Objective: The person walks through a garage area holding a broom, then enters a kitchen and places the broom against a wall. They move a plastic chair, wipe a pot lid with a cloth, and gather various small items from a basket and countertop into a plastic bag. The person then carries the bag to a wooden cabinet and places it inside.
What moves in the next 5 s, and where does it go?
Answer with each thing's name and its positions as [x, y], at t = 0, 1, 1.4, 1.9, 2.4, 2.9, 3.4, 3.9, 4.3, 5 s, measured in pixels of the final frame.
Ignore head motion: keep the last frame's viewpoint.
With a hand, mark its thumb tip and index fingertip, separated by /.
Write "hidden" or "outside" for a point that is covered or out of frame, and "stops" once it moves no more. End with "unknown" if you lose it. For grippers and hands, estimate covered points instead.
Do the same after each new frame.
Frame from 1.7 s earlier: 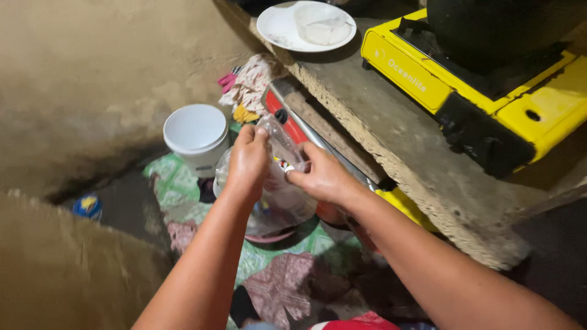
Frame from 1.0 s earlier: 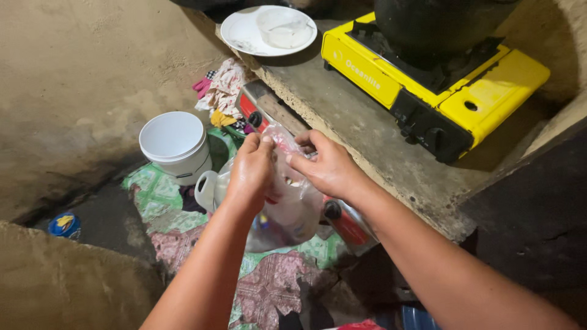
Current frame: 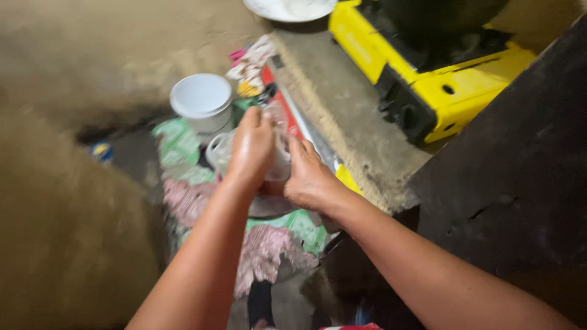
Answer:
clear plastic bag of bottles and wrappers: [271, 183] [299, 299] outside outside outside outside outside outside outside hidden
left hand: [268, 114]/[268, 120] [324, 224]/[310, 210] [344, 306]/[310, 280] outside outside outside outside outside outside unknown
right hand: [265, 189]/[288, 135] [290, 234]/[296, 221] [331, 261]/[312, 257] outside outside outside outside outside unknown

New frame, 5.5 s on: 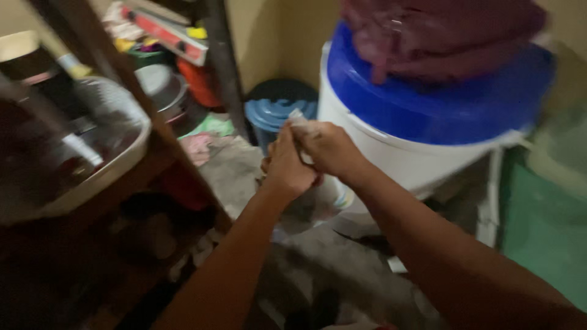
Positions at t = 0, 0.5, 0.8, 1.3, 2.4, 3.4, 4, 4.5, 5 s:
clear plastic bag of bottles and wrappers: [312, 202] [384, 233] [431, 246] [466, 281] [483, 313] outside outside outside outside
left hand: [320, 172]/[289, 120] [382, 181]/[376, 160] [425, 186]/[417, 168] [482, 208]/[463, 193] [514, 247]/[491, 230] outside outside outside outside
right hand: [297, 131]/[294, 137] [387, 158]/[385, 165] [474, 179]/[473, 174] outside outside outside outside outside outside

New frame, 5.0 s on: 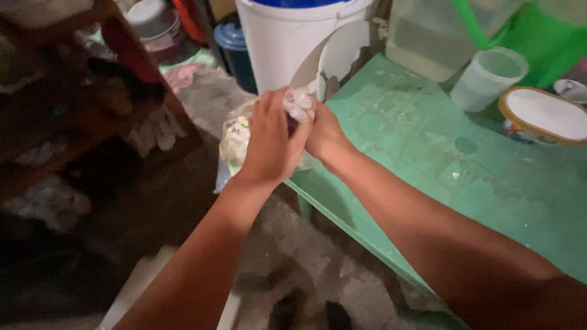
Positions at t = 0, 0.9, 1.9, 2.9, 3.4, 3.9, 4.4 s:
clear plastic bag of bottles and wrappers: [246, 142] [207, 217] outside outside outside outside hidden
left hand: [307, 117]/[293, 93] [166, 221]/[159, 203] outside/[57, 286] outside unknown
right hand: [286, 112]/[280, 107] [226, 167]/[226, 163] [118, 276]/[120, 270] outside unknown

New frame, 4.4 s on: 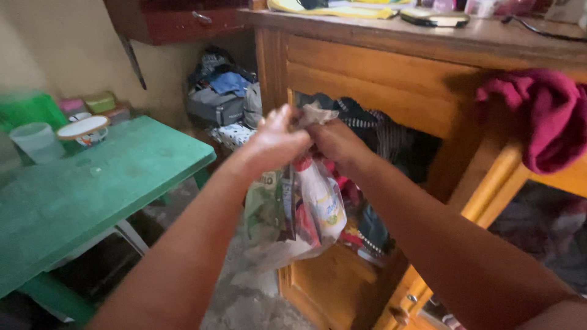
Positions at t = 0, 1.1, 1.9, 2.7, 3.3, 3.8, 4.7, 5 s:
clear plastic bag of bottles and wrappers: [293, 206] [303, 172] [304, 154] [304, 147] [311, 163] [318, 167] [294, 157] [285, 152]
yellow folder with papers: [335, 10] [355, 11] [375, 10] [366, 20] [375, 22] [393, 19] [355, 12] [329, 2]
folded dark plaid umbrella: [316, 3] [316, 3] outside outside outside outside outside outside
left hand: [303, 132]/[291, 108] outside outside outside outside outside outside outside
right hand: [303, 128]/[296, 133] [296, 102]/[295, 113] [290, 78]/[285, 64] [295, 68]/[292, 84] [297, 72]/[290, 69] [298, 74]/[291, 74] [291, 77]/[298, 93] [287, 73]/[293, 87]

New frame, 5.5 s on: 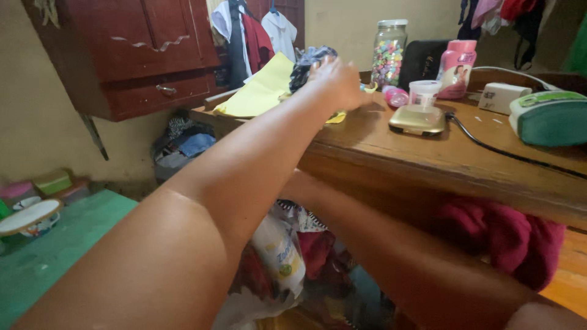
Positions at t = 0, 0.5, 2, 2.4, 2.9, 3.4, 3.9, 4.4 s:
clear plastic bag of bottles and wrappers: [268, 266] [289, 261] [289, 284] [280, 279] [282, 280] [283, 280] [296, 277] [284, 278]
yellow folder with papers: [266, 92] [277, 89] [328, 80] [339, 87] [335, 84] [335, 79] [322, 72] [329, 81]
left hand: [373, 92]/[346, 74] [340, 80]/[337, 78] [309, 73]/[311, 60] [328, 86]/[341, 73] [313, 92]/[316, 75] [316, 80]/[318, 75] [303, 73]/[306, 69] [313, 85]/[313, 82]
right hand: [247, 159]/[233, 150] [303, 81]/[260, 101] [263, 134]/[222, 139] [258, 151]/[222, 154] [255, 162]/[223, 165] [250, 162]/[223, 166] [233, 160]/[209, 165] [230, 171]/[210, 178]

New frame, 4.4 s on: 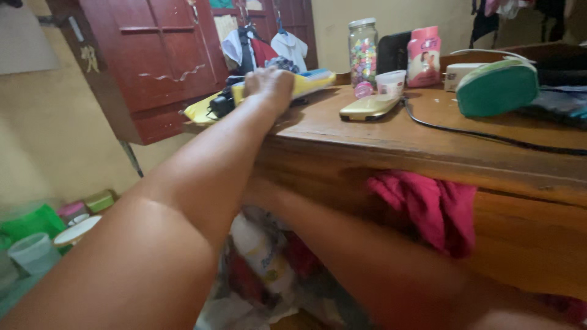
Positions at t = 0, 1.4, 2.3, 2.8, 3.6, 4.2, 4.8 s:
clear plastic bag of bottles and wrappers: [252, 268] [288, 326] outside outside outside outside hidden
left hand: [284, 91]/[287, 88] [284, 265]/[270, 238] outside outside outside outside unknown
right hand: [197, 170]/[183, 178] [295, 251]/[298, 247] outside outside outside outside unknown

